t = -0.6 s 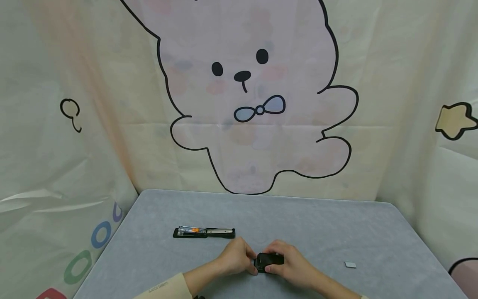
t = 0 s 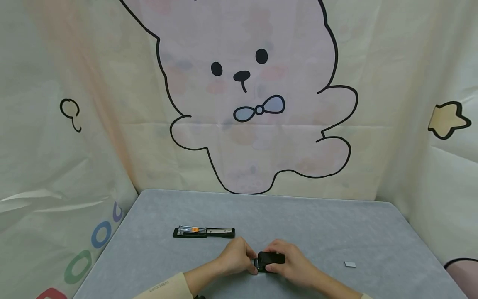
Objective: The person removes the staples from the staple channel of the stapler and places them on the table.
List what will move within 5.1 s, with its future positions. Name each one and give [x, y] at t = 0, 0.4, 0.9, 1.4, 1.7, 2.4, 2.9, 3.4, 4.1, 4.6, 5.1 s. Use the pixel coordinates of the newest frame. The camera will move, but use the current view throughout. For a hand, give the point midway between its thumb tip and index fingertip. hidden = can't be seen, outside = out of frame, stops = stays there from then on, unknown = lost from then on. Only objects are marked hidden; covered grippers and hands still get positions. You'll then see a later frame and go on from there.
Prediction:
black stapler: [270, 262] [271, 262] [274, 264] [277, 265] [279, 265] [283, 265] [285, 264] [288, 265] [295, 265] stops
right hand: [265, 265] [268, 262] [273, 259] [281, 258] [287, 256] [299, 255] [308, 254] [313, 254] [328, 259] [333, 267] [334, 261]

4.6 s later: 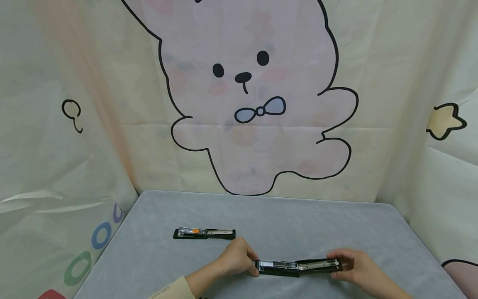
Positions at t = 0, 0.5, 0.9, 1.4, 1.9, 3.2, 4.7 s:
right hand: [334, 269] [335, 263] [331, 246] [308, 251] [294, 264] [275, 271] [274, 263]

